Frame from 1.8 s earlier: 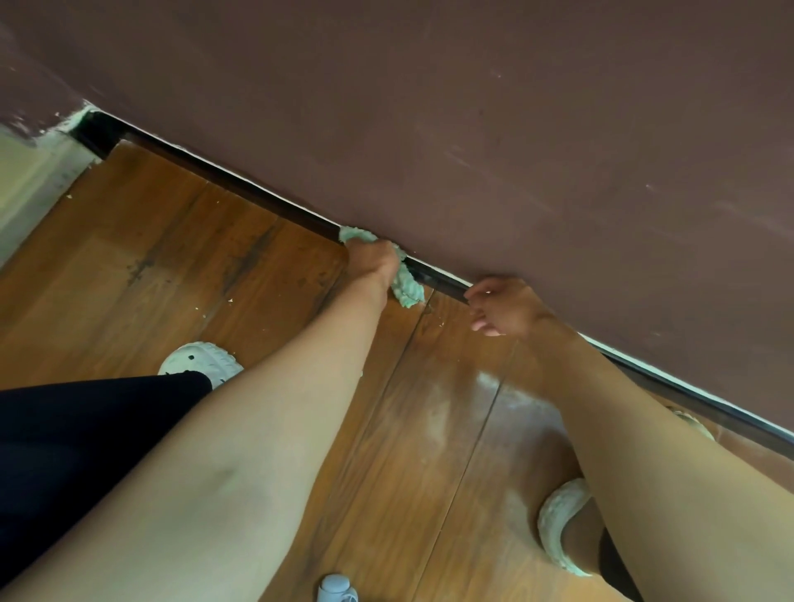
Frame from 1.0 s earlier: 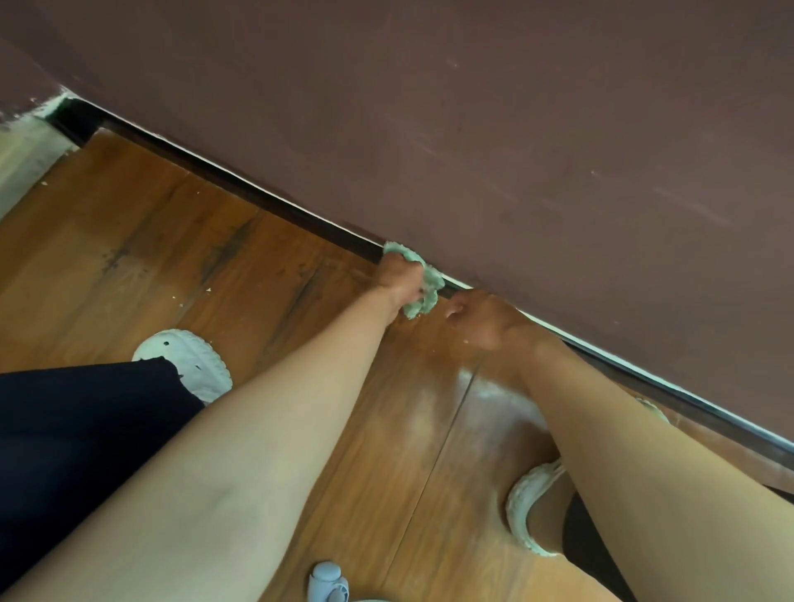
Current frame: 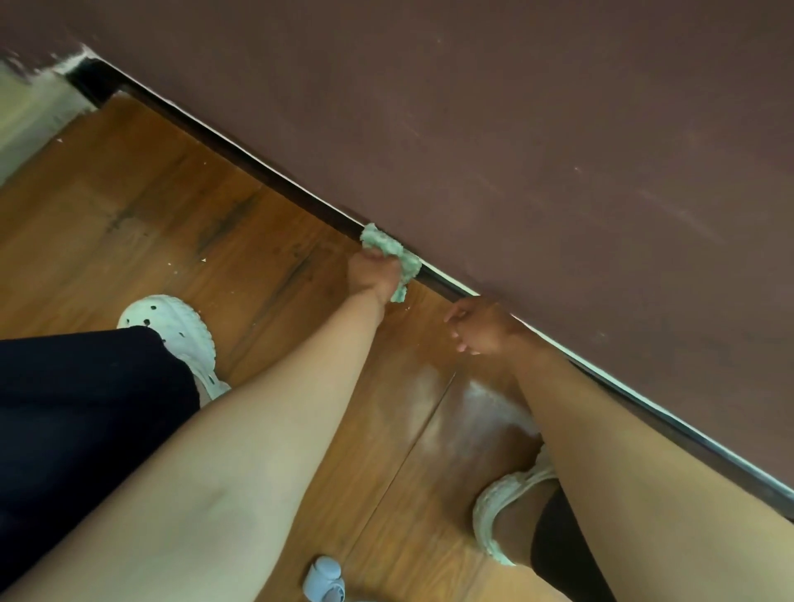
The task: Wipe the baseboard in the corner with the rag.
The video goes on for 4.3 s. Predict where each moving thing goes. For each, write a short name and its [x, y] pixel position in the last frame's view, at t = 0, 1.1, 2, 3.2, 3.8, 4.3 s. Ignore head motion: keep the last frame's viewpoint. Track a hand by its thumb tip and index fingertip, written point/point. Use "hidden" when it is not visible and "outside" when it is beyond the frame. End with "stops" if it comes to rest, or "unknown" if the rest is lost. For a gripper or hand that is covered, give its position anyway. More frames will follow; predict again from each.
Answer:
left hand: [396, 261]/[393, 258] [394, 249]/[398, 240] [399, 340]/[424, 301] [410, 358]/[418, 340] [451, 310]/[451, 302] [452, 306]/[451, 302]
right hand: [458, 327]/[450, 335] [463, 323]/[452, 329] [470, 333]/[461, 340] [472, 366]/[467, 363] [505, 335]/[495, 342] [501, 336]/[495, 328]

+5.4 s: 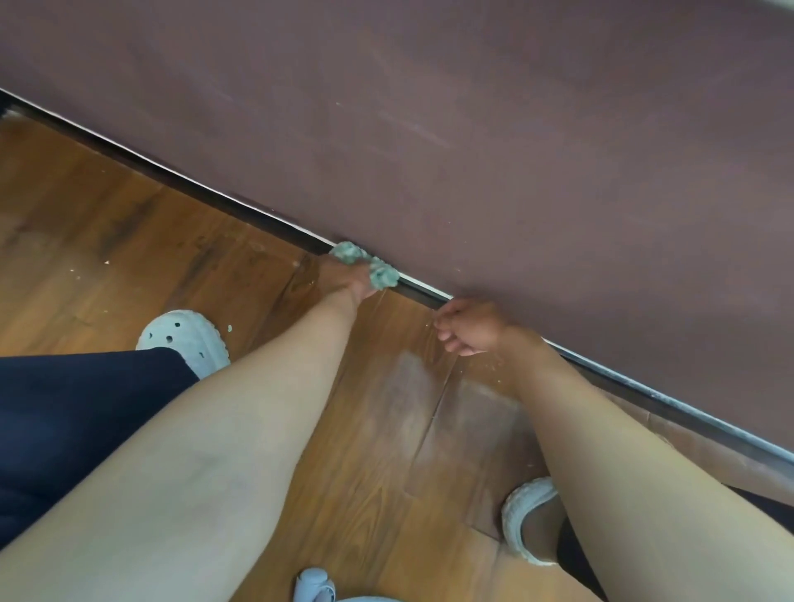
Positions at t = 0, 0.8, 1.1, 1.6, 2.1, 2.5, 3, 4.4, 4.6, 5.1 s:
left hand: [372, 261]/[352, 259] [423, 288]/[402, 277] [393, 273]/[365, 268] [401, 277]/[375, 267] [404, 284]/[375, 272] [446, 304]/[431, 291] [469, 313]/[444, 300] [481, 324]/[461, 306] [481, 325]/[463, 308] [489, 314]/[473, 310]
right hand: [435, 321]/[434, 323] [448, 328]/[443, 331] [463, 332]/[458, 335] [474, 341]/[467, 343] [483, 345]/[477, 350] [496, 351]/[491, 357] [501, 359]/[492, 365] [576, 397]/[561, 405] [576, 394]/[562, 403] [583, 372]/[581, 377]

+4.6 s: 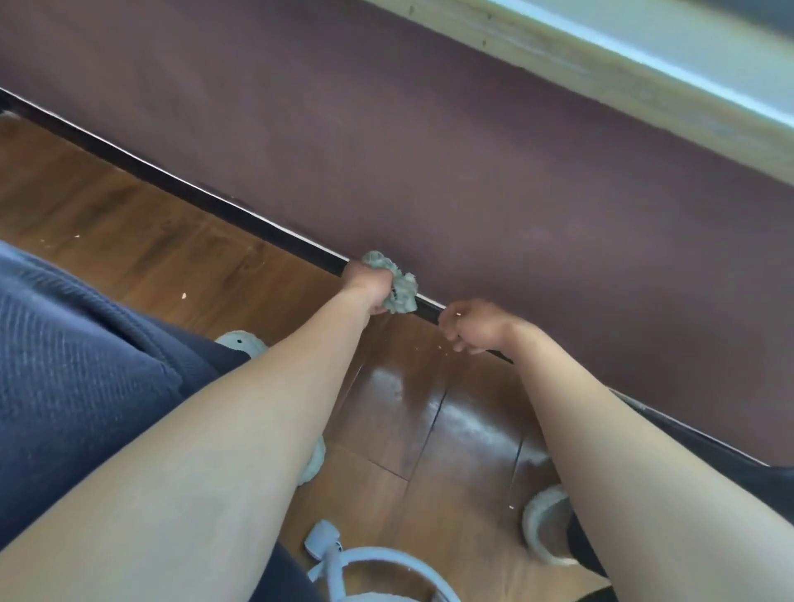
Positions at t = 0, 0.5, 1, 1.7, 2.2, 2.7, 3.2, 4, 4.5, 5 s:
left hand: [387, 277]/[377, 269] [404, 284]/[394, 285] [419, 297]/[401, 298] [384, 312]/[381, 302] [415, 347]/[404, 324] [442, 368]/[444, 339] [446, 369]/[450, 342] [386, 338]/[373, 308] [451, 374]/[457, 343] [468, 387]/[470, 351]
right hand: [454, 326]/[443, 332] [469, 321]/[466, 324] [484, 345]/[485, 348] [469, 354]/[469, 358] [470, 357]/[466, 358] [478, 361]/[473, 363] [479, 362]/[476, 364] [442, 359]/[441, 362] [478, 367]/[474, 369] [508, 381]/[508, 385]

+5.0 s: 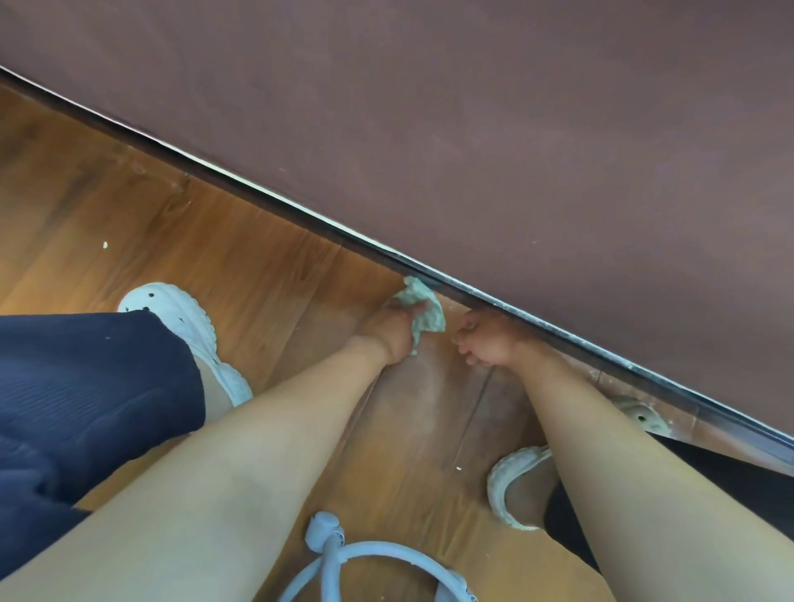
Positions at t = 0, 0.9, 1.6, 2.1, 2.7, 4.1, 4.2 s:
left hand: [417, 341]/[426, 299] [431, 331]/[433, 292] [382, 319]/[366, 295] [386, 253]/[377, 246] [401, 254]/[396, 252] [499, 304]/[497, 301] [497, 307]/[499, 305]
right hand: [456, 336]/[455, 341] [453, 338]/[451, 339] [449, 330]/[448, 335] [471, 332]/[467, 338] [471, 331]/[470, 339] [528, 373]/[514, 377] [536, 371]/[522, 377]

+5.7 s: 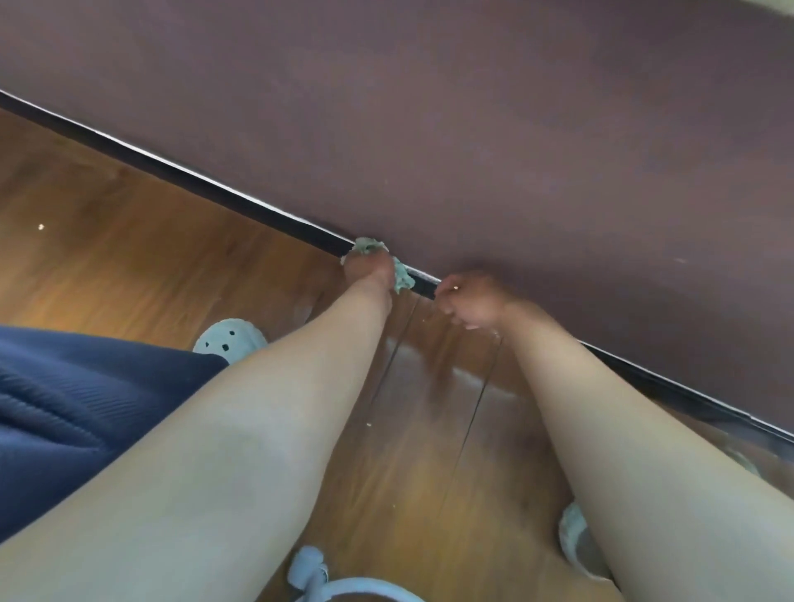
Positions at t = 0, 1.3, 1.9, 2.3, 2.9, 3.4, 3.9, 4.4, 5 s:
left hand: [380, 251]/[373, 249] [430, 282]/[423, 281] [453, 289]/[450, 286] [453, 294]/[444, 290] [488, 306]/[484, 300] [468, 301]/[465, 297] [455, 289]/[446, 286] [458, 297]/[450, 290] [491, 306]/[482, 305]
right hand: [446, 301]/[439, 312] [485, 333]/[476, 338] [489, 336]/[480, 340] [496, 337]/[485, 341] [518, 335]/[507, 344] [529, 340]/[515, 348] [538, 348]/[526, 356] [547, 355]/[540, 363] [569, 377]/[563, 382]

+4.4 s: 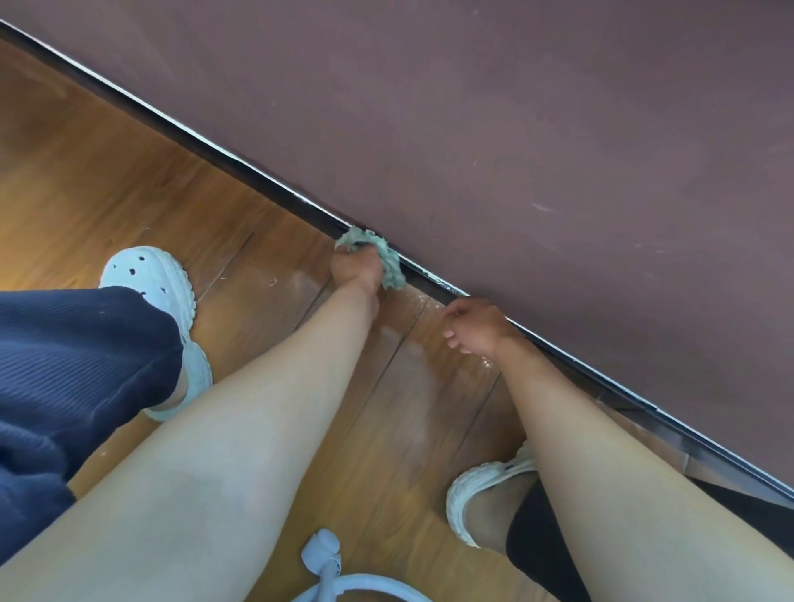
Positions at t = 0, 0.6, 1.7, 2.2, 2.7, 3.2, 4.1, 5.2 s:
left hand: [375, 250]/[369, 243] [406, 263]/[399, 262] [444, 286]/[448, 282] [419, 290]/[420, 285] [430, 280]/[419, 276] [419, 275]/[415, 274] [471, 327]/[477, 309] [444, 310]/[455, 315]
right hand: [452, 319]/[441, 325] [472, 344]/[462, 347] [504, 359]/[489, 372] [465, 335]/[453, 341] [510, 350]/[506, 361] [508, 360]/[500, 363] [511, 364]/[500, 368] [513, 371]/[503, 368]

